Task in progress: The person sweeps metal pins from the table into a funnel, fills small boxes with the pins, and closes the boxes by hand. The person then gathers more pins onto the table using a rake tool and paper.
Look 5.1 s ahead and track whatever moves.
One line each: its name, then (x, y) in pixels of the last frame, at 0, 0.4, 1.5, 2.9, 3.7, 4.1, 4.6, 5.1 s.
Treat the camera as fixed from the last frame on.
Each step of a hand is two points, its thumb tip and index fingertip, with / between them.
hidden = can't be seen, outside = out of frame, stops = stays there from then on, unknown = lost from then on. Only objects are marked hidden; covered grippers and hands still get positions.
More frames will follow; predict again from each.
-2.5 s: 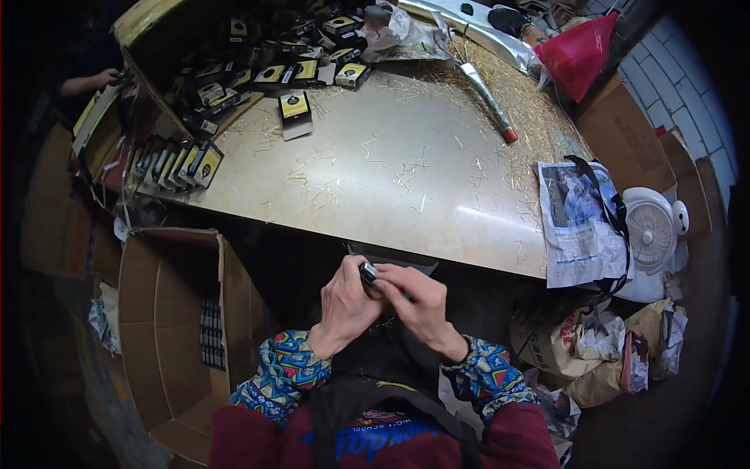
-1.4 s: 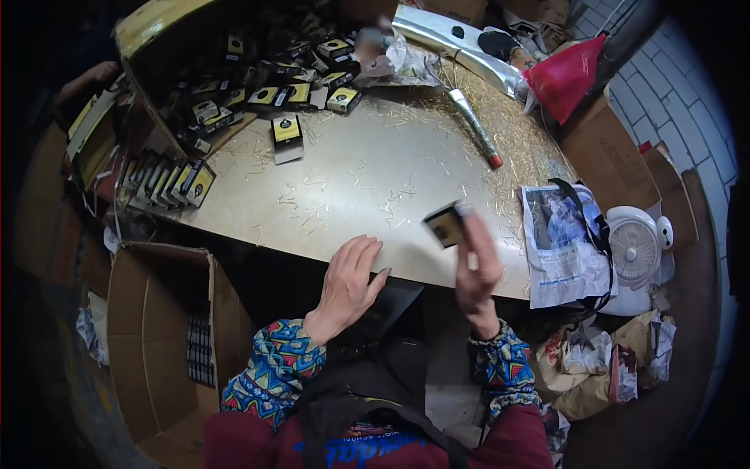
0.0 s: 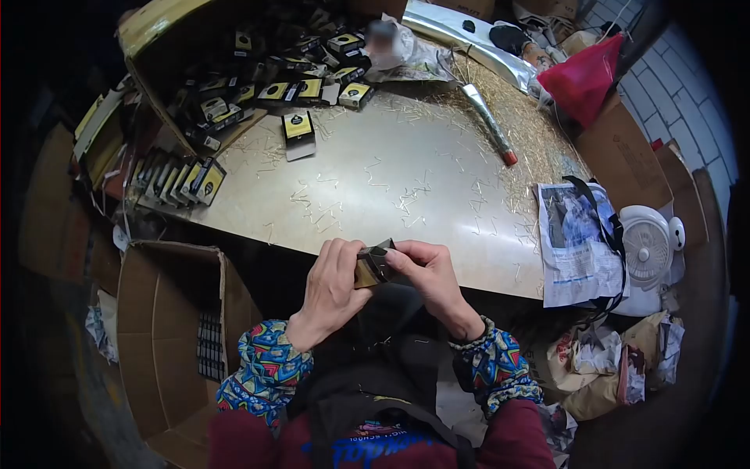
small black and yellow box: (373, 265) (379, 287) (385, 281) (376, 296) (438, 250) (413, 249) (304, 206) (223, 175)
small black and yellow box: (298, 131) (298, 131) (298, 131) (298, 131) (298, 131) (298, 131) (298, 131) (318, 144)
loose metal pins: (404, 202) (404, 202) (404, 202) (404, 202) (404, 202) (404, 202) (404, 202) (421, 181)
left hand: (368, 282)/(363, 246) (369, 305)/(371, 266) (390, 300)/(375, 258) (387, 305)/(373, 280) (406, 288)/(384, 243) (390, 263)/(380, 234) (238, 182)/(235, 143) (321, 164)/(315, 134)
right hand: (388, 255)/(378, 251) (405, 273)/(394, 264) (427, 267)/(425, 252) (391, 297)/(391, 284) (459, 260)/(465, 240) (425, 263)/(431, 232) (488, 192)/(491, 181) (420, 184)/(419, 163)

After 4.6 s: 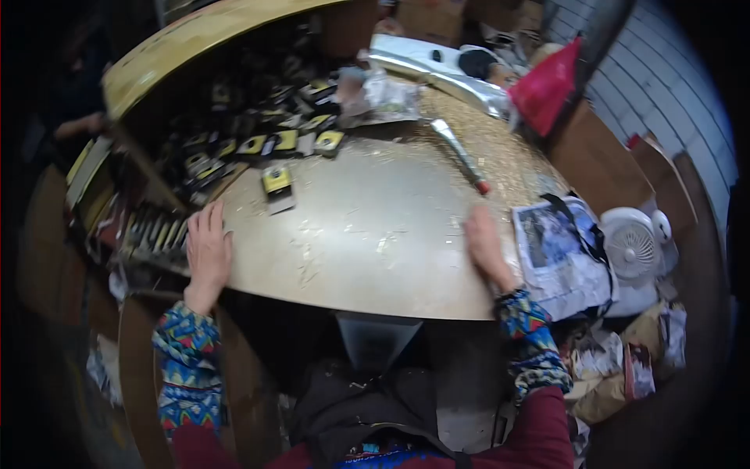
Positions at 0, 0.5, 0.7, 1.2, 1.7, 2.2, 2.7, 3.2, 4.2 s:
small black and yellow box: (288, 258) (211, 231) stops
small black and yellow box: (277, 184) (296, 197) (306, 266) (351, 380) (363, 387) (365, 378) (339, 378) (345, 360) (341, 347)
loose metal pins: (384, 240) (394, 225) (391, 231) (374, 267) (367, 364) (352, 371) (342, 376) (347, 357) (341, 346)
left hand: (226, 238)/(219, 201) (301, 216)/(293, 187) (300, 245)/(308, 237) (352, 373)/(348, 364) (365, 377)/(362, 366) (379, 384)/(356, 363) (356, 384)/(330, 349) (362, 372)/(336, 333) (363, 353)/(335, 321)
right hand: (464, 223)/(467, 213) (396, 226)/(394, 206) (379, 249)/(373, 224) (360, 275)/(357, 252) (381, 346)/(370, 319) (371, 380)/(359, 366) (354, 387)/(350, 358) (366, 363)/(360, 344) (367, 353)/(364, 345)

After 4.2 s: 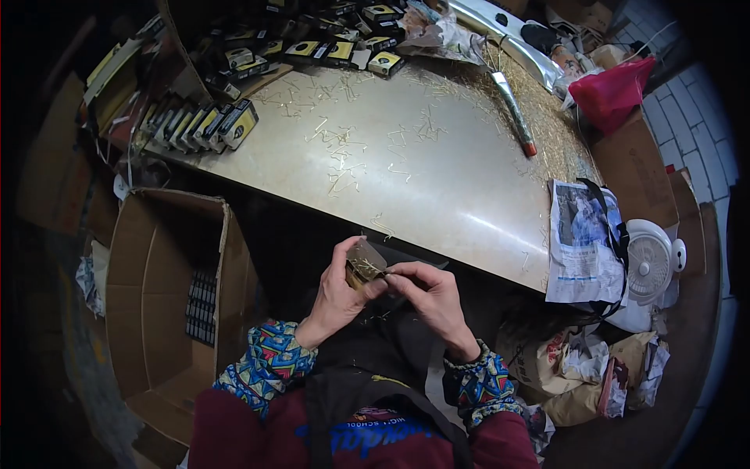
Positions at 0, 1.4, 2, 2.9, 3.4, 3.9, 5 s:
small black and yellow box: (363, 270) (380, 263) (378, 267) (376, 263) (373, 266) (376, 264) (425, 201)
left hand: (387, 280)/(361, 240) (389, 285)/(368, 234) (385, 285)/(371, 237) (381, 281)/(367, 229) (385, 276)/(367, 239) (380, 282)/(365, 244) (426, 203)/(420, 176)
right hand: (389, 282)/(388, 272) (408, 253)/(405, 245) (389, 261)/(389, 252) (395, 257)/(395, 243) (384, 271)/(385, 253) (387, 262)/(386, 249) (437, 215)/(441, 193)

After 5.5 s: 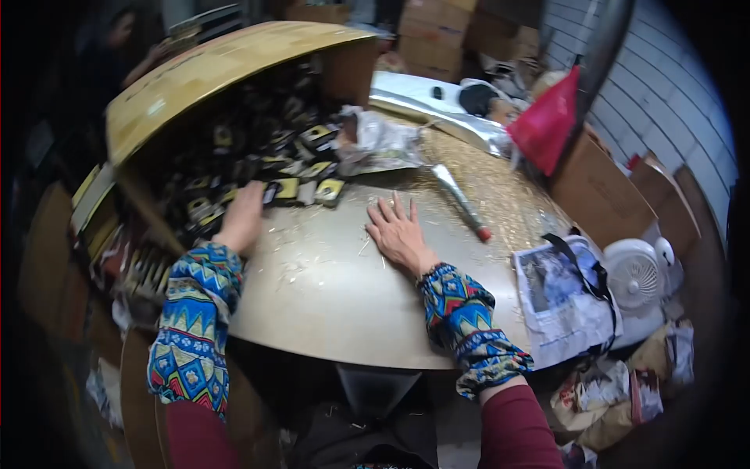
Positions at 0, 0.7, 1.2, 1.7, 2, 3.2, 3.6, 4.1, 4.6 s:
small black and yellow box: (255, 191) (271, 285) (351, 428) (363, 433) (364, 427) (349, 409) (350, 404) (285, 332) (233, 274)
left hand: (255, 213)/(261, 183) (257, 260)/(264, 255) (347, 414)/(351, 410) (359, 419)/(362, 414) (373, 430)/(363, 415) (368, 412)/(342, 384) (362, 407)/(343, 387) (286, 327)/(276, 316) (237, 280)/(220, 269)
right hand: (371, 227)/(373, 207) (434, 276)/(441, 252) (358, 315)/(361, 291) (381, 397)/(367, 376) (388, 403)/(374, 394) (359, 411)/(355, 399) (359, 405)/(357, 395) (372, 418)/(367, 423) unknown

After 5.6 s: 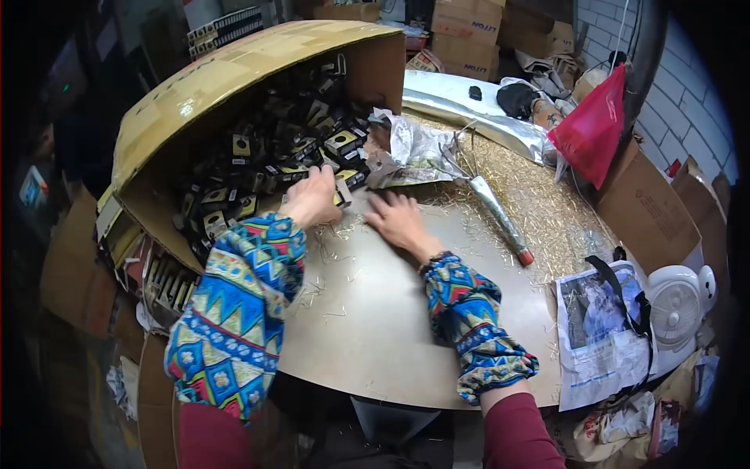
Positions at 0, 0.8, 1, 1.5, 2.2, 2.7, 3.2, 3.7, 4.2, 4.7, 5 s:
small black and yellow box: (336, 193) (297, 394) (313, 425) (377, 456) (381, 448) (359, 452) (367, 446) (377, 435) (361, 425) stops
left hand: (335, 214)/(325, 179) (277, 371)/(293, 367) (300, 408)/(310, 403) (379, 446)/(378, 435) (388, 455)/(375, 436) (371, 458)/(354, 437) (381, 455)/(361, 422) (386, 448)/(362, 410) (382, 438)/(351, 405) (382, 434)/(360, 410) (374, 430)/(358, 412)
right hand: (366, 218)/(372, 198) (346, 348)/(336, 321) (382, 351)/(378, 331) (376, 368)/(381, 343) (397, 439)/(385, 429) (381, 455)/(374, 442) (386, 445)/(387, 440) (396, 430)/(396, 422) (379, 439)/(380, 427) (376, 433)/(375, 420) (372, 437)/(370, 428)

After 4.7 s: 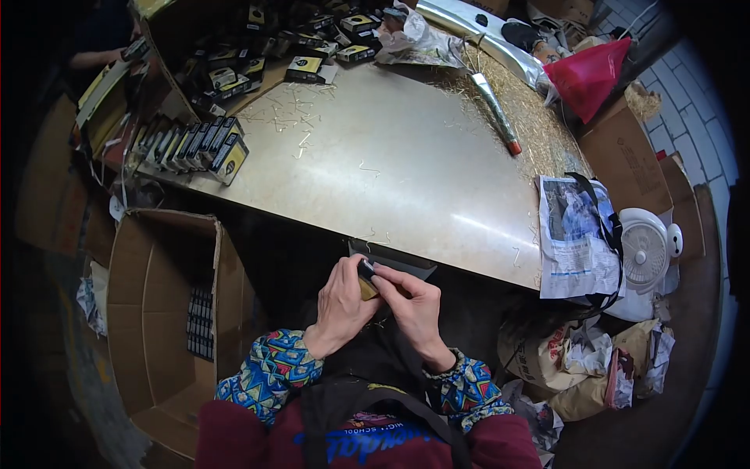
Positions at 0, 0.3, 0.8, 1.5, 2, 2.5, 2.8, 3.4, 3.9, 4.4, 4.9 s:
small black and yellow box: (367, 279) (363, 278) (455, 215) (260, 158) stops
small black and yellow box: (305, 69) (305, 69) (305, 69) (313, 67) (268, 53) (256, 170) (307, 288) (361, 331) (360, 325) (341, 319) (357, 301)
left hand: (378, 289)/(360, 255) (370, 286)/(357, 259) (389, 251)/(378, 215) (305, 87)/(314, 53) (274, 66)/(257, 41) (251, 136)/(263, 144) (302, 268)/(309, 262) (365, 320)/(363, 309) (374, 336)/(357, 302) (353, 333)/(330, 293) (369, 312)/(345, 275)
right hand: (377, 281)/(376, 266) (373, 284)/(373, 271) (469, 230)/(468, 206) (365, 103)/(369, 89) (286, 97)/(292, 75) (343, 166)/(334, 145) (405, 193)/(402, 167) (370, 274)/(371, 247) (377, 330)/(363, 309) (357, 331)/(354, 315) (365, 305)/(366, 289)

